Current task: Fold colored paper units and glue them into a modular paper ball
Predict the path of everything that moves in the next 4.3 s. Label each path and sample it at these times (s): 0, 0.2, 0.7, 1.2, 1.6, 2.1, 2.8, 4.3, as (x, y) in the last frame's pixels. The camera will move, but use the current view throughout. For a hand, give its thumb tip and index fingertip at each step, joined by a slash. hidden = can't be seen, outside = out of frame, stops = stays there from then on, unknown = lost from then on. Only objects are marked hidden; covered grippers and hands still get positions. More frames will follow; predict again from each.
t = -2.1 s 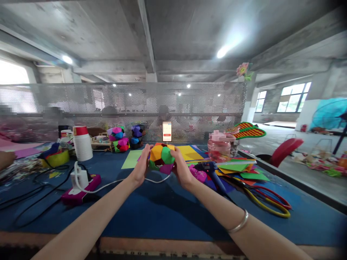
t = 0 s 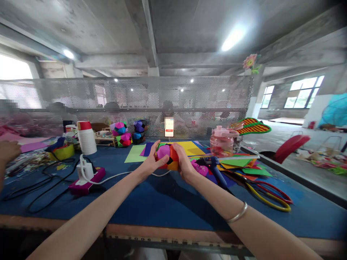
multicolored modular paper ball: (166, 157) (166, 157) (166, 158) (165, 160) (168, 155) (161, 149) (165, 144) (119, 146)
left hand: (167, 156)/(161, 140) (160, 147)/(159, 141) (164, 150)/(163, 146) (163, 147)/(165, 146) (167, 160)/(166, 150) (150, 143)/(163, 152) (148, 148)/(156, 155) (172, 176)/(175, 176)
right hand: (174, 144)/(172, 143) (170, 149)/(173, 140) (169, 155)/(171, 143) (170, 149)/(171, 145) (180, 140)/(170, 147) (176, 144)/(172, 147) (174, 140)/(164, 145) (122, 139)/(126, 144)

